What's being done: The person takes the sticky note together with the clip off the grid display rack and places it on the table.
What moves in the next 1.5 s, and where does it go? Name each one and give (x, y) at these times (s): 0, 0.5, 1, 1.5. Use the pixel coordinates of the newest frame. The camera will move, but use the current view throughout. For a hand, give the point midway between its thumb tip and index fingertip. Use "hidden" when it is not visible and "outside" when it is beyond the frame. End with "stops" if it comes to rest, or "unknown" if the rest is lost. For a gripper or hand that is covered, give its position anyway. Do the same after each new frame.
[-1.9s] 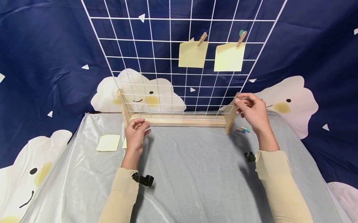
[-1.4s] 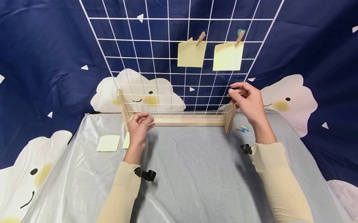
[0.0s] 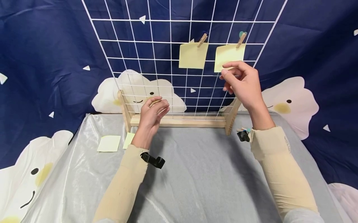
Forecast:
left hand: (168, 100) (172, 93) (176, 88) (178, 82)
right hand: (226, 69) (223, 59) (221, 50) (215, 42)

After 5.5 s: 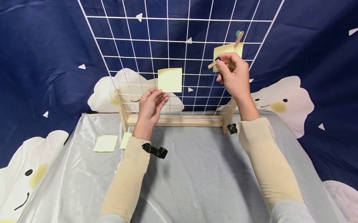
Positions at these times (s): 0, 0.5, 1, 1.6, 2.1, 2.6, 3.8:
yellow sticky note: (170, 81) (168, 85) (166, 92) (166, 98) (165, 104) (164, 111) (161, 129)
wooden clip with dark blue decoration: (214, 63) (216, 75) (221, 83) (228, 93) (230, 98) (231, 108) (236, 117)
left hand: (165, 90) (163, 96) (161, 101) (161, 108) (160, 113) (159, 119) (158, 137)
right hand: (221, 59) (223, 71) (228, 80) (235, 90) (237, 96) (239, 105) (243, 115)

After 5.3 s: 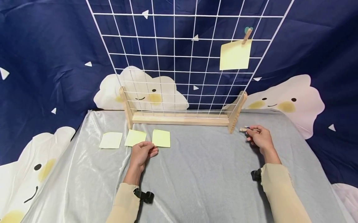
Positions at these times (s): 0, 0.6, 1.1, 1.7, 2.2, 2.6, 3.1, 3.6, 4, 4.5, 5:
left hand: (159, 145) (158, 145) (157, 144) (161, 137) (165, 131) (168, 126) (175, 120) (178, 115) (181, 113) (186, 109) (194, 102)
right hand: (252, 129) (253, 130) (254, 125) (255, 114) (257, 103) (257, 101) (258, 94) (259, 85) (260, 79) (261, 73) (264, 64)

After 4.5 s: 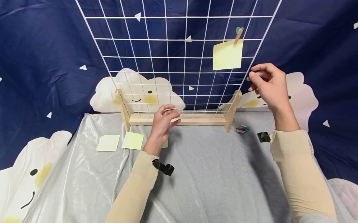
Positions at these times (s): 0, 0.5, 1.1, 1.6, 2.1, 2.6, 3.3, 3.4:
left hand: (182, 110) (189, 102) (195, 95) (200, 90) (205, 85) (214, 76) (220, 68) (221, 67)
right hand: (254, 72) (256, 63) (254, 53) (253, 46) (249, 38) (244, 32) stops

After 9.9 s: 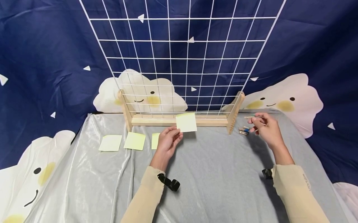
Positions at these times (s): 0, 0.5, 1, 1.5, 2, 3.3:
yellow sticky note: (186, 123) (185, 129) (185, 134) (183, 138) stops
wooden clip with teal heart: (249, 117) (249, 121) (247, 124) (244, 129) (243, 134) (243, 135)
left hand: (183, 129) (181, 136) (182, 140) (180, 142) (180, 144) (176, 142)
right hand: (257, 117) (256, 120) (254, 123) (252, 128) (249, 133) (250, 129)

